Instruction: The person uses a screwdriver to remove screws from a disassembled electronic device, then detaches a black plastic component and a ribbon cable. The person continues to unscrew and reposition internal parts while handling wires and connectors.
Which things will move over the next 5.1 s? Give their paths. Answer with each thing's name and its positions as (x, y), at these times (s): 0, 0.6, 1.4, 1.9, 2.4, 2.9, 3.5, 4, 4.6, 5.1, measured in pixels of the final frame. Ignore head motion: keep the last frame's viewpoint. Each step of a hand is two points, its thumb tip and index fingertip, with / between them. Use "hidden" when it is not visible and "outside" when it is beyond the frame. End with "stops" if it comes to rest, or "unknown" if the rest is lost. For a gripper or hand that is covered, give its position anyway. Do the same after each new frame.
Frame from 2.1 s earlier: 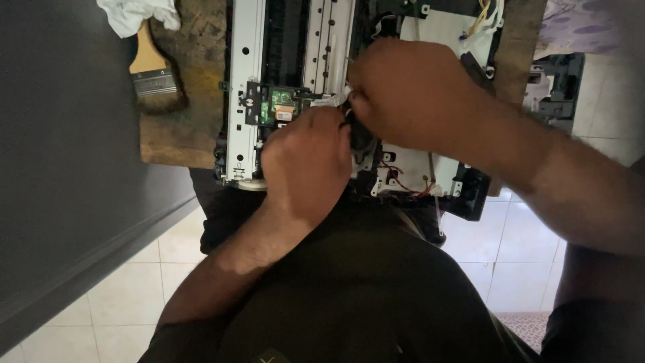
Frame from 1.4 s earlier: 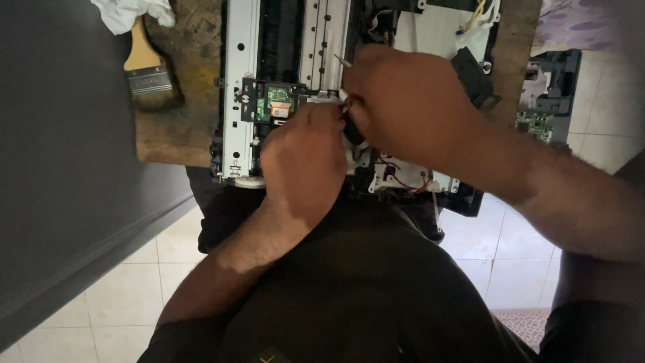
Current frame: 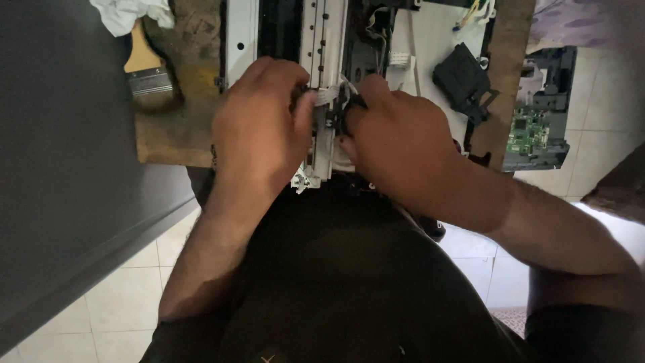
black and red multi-bit screwdriver: (355, 99) (366, 87) (357, 88) hidden hidden hidden hidden (488, 123) (361, 76) (337, 89)
white flat ribbon cable: (326, 96) (343, 89) (342, 85) (341, 86) (350, 84) (353, 97) (329, 96) stops
left hand: (310, 97)/(306, 81) (327, 101)/(343, 75) (333, 97)/(350, 73) (334, 99)/(351, 77) (335, 87)/(347, 81) (340, 77)/(351, 81) (331, 100)/(352, 50) (262, 115)/(266, 69) (274, 132)/(263, 97) (273, 126)/(269, 98)
right hand: (352, 147)/(369, 133) (362, 123)/(376, 117) (341, 136)/(356, 113) (363, 117)/(365, 123) (357, 118)/(360, 124) (365, 117)/(368, 124) (377, 95)/(381, 102) (524, 20)/(512, 33) (405, 113)/(344, 97) (375, 123)/(307, 96)

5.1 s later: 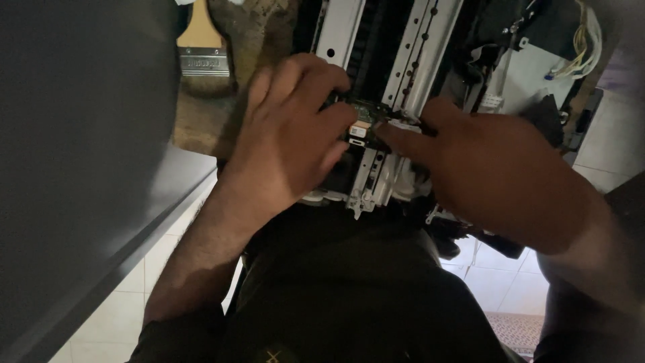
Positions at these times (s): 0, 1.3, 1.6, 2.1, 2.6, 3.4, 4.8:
black and red multi-bit screwdriver: (415, 122) hidden hidden (510, 236) (539, 261) (430, 191) (432, 171)
left hand: (336, 146)/(346, 121) (343, 145)/(347, 128) (340, 150)/(348, 125) (472, 279)/(482, 222) (494, 305)/(481, 283) (331, 160)/(346, 105) (342, 159)/(363, 119)
right hand: (447, 166)/(381, 123) (424, 159)/(372, 127) (454, 139)/(389, 105) (520, 261)/(608, 211) (549, 293)/(598, 222) (432, 210)/(419, 158) (432, 193)/(416, 160)

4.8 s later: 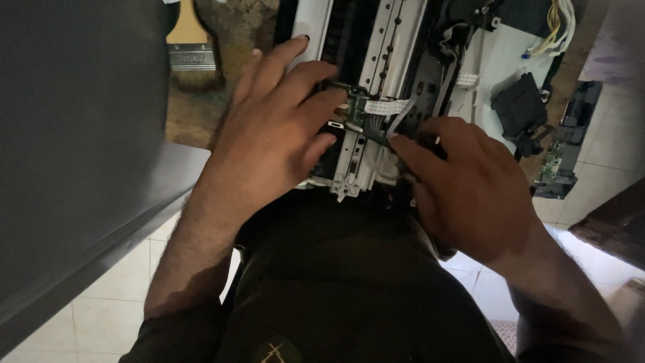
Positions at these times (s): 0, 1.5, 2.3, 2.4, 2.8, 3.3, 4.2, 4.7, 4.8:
black and red multi-bit screwdriver: (413, 149) (518, 196) (597, 217) (600, 215) (595, 214) (575, 204) (587, 219) (610, 251) (613, 257)
small green circuit board: (351, 107) hidden hidden hidden (508, 67) (511, 55) (532, 103) (542, 124) (555, 140)
white flat ribbon cable: (387, 106) (390, 105) (473, 111) (481, 101) (465, 82) (479, 103) stops
left hand: (324, 141)/(339, 98) (364, 127)/(365, 110) (469, 49)/(462, 70) (506, 40)/(525, 45) (485, 32)/(510, 52) (410, 62)/(412, 37) (490, 22)/(483, 58) (531, 96)/(534, 106) (537, 115)/(555, 115)
right hand: (415, 173)/(396, 138) (493, 208)/(506, 161) (574, 228)/(611, 181) (570, 227)/(607, 178) (568, 223)/(600, 174) (559, 216)/(591, 169) (569, 233)/(595, 188) (594, 271)/(635, 224) (599, 279)/(633, 233)

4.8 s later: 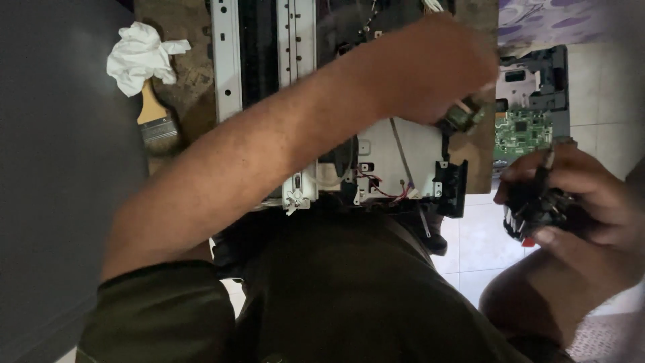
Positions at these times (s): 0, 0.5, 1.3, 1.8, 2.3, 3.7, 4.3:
black and red multi-bit screwdriver: (536, 207) (536, 209) (488, 202) (381, 221) (384, 241) (392, 207) (369, 206)
small green circuit board: (462, 115) (459, 119) (406, 141) stops
left hand: (444, 98)/(458, 94) (398, 120)/(413, 114) (338, 110)/(370, 87) (343, 183)/(357, 179) (326, 173)/(344, 180) (314, 165)/(328, 165) (297, 153)/(303, 105)
right hand: (537, 231)/(540, 179) (543, 232)/(537, 181) (499, 213)/(488, 170) (386, 232)/(366, 183) (407, 239)/(371, 195) (357, 237)/(348, 178) (323, 210)/(326, 166)

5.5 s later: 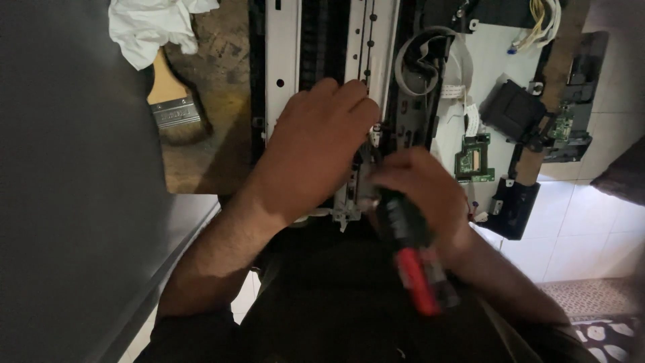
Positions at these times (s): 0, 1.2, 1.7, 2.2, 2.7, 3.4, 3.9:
black and red multi-bit screwdriver: (405, 237) (575, 258) outside (603, 116) (558, 90) (546, 86) (540, 96)
left hand: (342, 132)/(361, 132) (426, 81)/(430, 64) (466, 60)/(455, 84) (328, 120)/(326, 113) (322, 135)/(325, 131) (335, 163)/(337, 119) (368, 170)/(388, 154)
right hand: (363, 199)/(369, 190) (482, 222)/(523, 194) outside (564, 121)/(561, 145) (525, 109)/(529, 125) (528, 113)/(520, 112) (517, 123)/(538, 109)

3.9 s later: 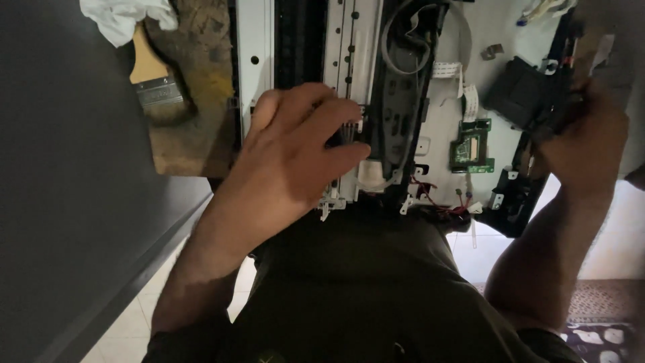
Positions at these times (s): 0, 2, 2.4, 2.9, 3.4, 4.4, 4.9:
black and red multi-bit screwdriver: (560, 81) outside (457, 26) (431, 23) (428, 25) (433, 21) (587, 45)
grey tube strip with white connector: (399, 166) (399, 166) (399, 166) (399, 166) (399, 166) (399, 166) (388, 182)
left hand: (350, 161)/(370, 144) (350, 150)/(326, 127) (350, 149)/(325, 135) (354, 147)/(327, 129) (355, 149)/(333, 122) (351, 151)/(343, 120) (350, 164)/(342, 135)
right hand: (532, 111)/(558, 96) outside (445, 39)/outside (407, 48)/(403, 15) (410, 42)/outside (410, 40)/outside (616, 62)/(549, 60)

